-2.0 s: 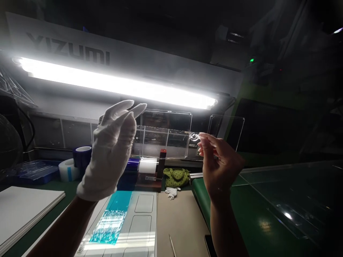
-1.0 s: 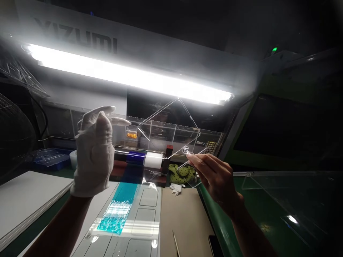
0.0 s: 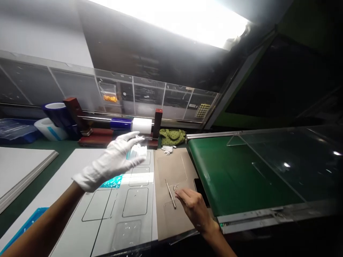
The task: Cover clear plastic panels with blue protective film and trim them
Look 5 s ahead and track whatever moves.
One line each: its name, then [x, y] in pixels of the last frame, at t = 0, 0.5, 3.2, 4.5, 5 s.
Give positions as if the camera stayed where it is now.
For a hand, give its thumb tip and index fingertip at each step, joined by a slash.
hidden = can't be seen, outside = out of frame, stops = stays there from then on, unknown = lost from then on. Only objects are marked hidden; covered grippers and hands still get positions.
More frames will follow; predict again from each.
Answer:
clear plastic panel: [174, 170] [171, 194] hidden outside outside
clear plastic panel: [177, 218] [191, 244] [163, 165] [165, 168] [165, 168]
slim craft knife: [170, 193] [170, 193] [170, 193] outside outside
small clear plastic sprue: [176, 188] [176, 203] hidden hidden hidden
right hand: [178, 194]/[175, 198] [183, 209]/[179, 215] [161, 172]/[168, 158] unknown

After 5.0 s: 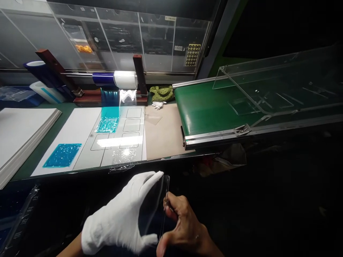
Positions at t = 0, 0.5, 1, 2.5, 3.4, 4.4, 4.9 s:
clear plastic panel: [158, 209] [148, 191] [126, 184] [129, 141] stops
clear plastic panel: [153, 119] [153, 119] [153, 119] [153, 119] [144, 142] [143, 198] [164, 207]
slim craft knife: [169, 205] [181, 185] [173, 142] stops
small clear plastic sprue: hidden hidden hidden hidden [133, 125] [156, 191] [177, 199]
left hand: [158, 238]/[165, 177] [146, 211]/[141, 164] [92, 170]/[133, 169] [96, 166]/[119, 163] [112, 167]/[111, 149] [157, 212]/[153, 183] [176, 223]/[170, 189]
right hand: outside/[165, 214] [166, 189]/[172, 183] [151, 148]/[151, 136] [128, 136]/[129, 122] [136, 122]/[137, 125] [158, 189]/[156, 193] [176, 193]/[174, 202]

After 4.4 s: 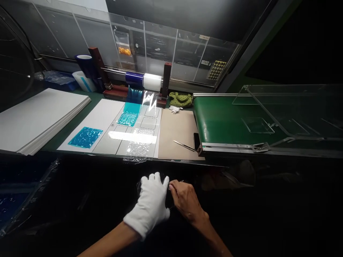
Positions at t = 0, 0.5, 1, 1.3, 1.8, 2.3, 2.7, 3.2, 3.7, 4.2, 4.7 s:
clear plastic panel: [153, 191] [172, 205] [168, 198] [124, 189] [135, 194] [147, 200] [158, 205] [175, 241] [177, 244] [179, 237] [172, 211]
slim craft knife: [184, 146] [184, 146] [184, 146] [184, 146] [185, 145] [185, 150] [189, 212] [187, 233] [186, 236] [187, 234] [189, 209]
small clear plastic sprue: [169, 186] [190, 198] [205, 191] [239, 180] hidden hidden hidden hidden hidden hidden hidden
left hand: [168, 206]/[166, 178] [185, 221]/[184, 187] [176, 218]/[173, 179] [122, 183]/[137, 176] unknown
right hand: [173, 184]/[169, 188] [190, 192]/[186, 200] [210, 188]/[206, 190] [248, 177]/[247, 176] [180, 146]/[180, 144] [183, 150]/[180, 149] [183, 223]/[184, 219] outside/[187, 247] outside/[184, 252] outside/[190, 252] [186, 228]/[188, 216]

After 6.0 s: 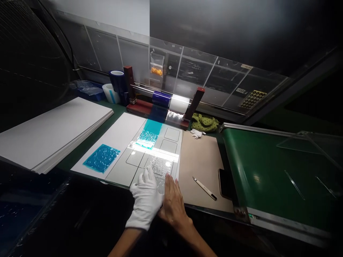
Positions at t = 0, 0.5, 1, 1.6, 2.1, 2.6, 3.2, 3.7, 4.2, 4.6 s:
clear plastic panel: [159, 184] [167, 147] stops
slim craft knife: [205, 188] [205, 188] [205, 188] [205, 188] [205, 188] [205, 188] [205, 188] [201, 184] [176, 176] [162, 173]
blue protective film strip: [151, 133] [151, 133] [151, 133] [150, 133] [146, 135] [142, 138] [138, 146] stops
left hand: [159, 185]/[150, 166] [141, 190]/[127, 175] [139, 182]/[127, 171] [142, 126]/[140, 126] unknown
right hand: [161, 204]/[168, 176] [169, 154]/[172, 137] [169, 154]/[170, 137] [167, 165]/[172, 151] [164, 157]/[166, 153] [135, 159]/[139, 168] [127, 192]/[129, 202] [197, 181]/[199, 180] [173, 174]/[170, 174] [154, 171]/[152, 174]

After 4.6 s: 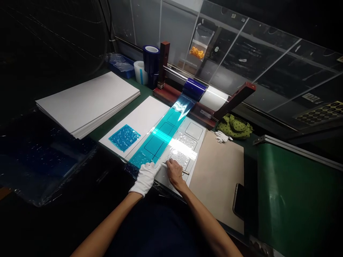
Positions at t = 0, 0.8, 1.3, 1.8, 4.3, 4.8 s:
clear plastic panel: [166, 176] [166, 176] [166, 176] [156, 169] [157, 142] [157, 142]
slim craft knife: [176, 168] [192, 181] [204, 194] [207, 206] [185, 147] [201, 158]
left hand: [156, 170]/[159, 165] [154, 194]/[155, 179] [153, 182]/[156, 176] [155, 171]/[163, 174] unknown
right hand: [169, 165]/[167, 167] [184, 176]/[181, 178] [196, 186]/[192, 188] [199, 194]/[195, 192] [178, 144]/[176, 148] [194, 154]/[191, 158]

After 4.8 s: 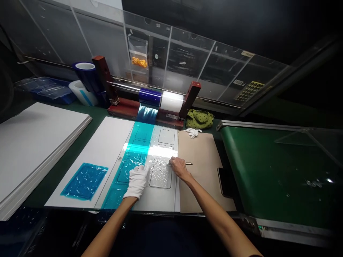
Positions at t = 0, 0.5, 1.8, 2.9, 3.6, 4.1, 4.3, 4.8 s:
clear plastic panel: [161, 176] [161, 176] [129, 141] hidden [140, 146] stops
slim craft knife: [180, 163] [190, 182] [182, 194] [183, 200] hidden hidden hidden hidden
right hand: [174, 162]/[172, 166] [183, 179]/[181, 177] [178, 192]/[180, 193] [180, 198]/[181, 199] [133, 189]/[126, 186] [122, 187]/[114, 185] [125, 187]/[119, 185] [150, 191]/[144, 190]

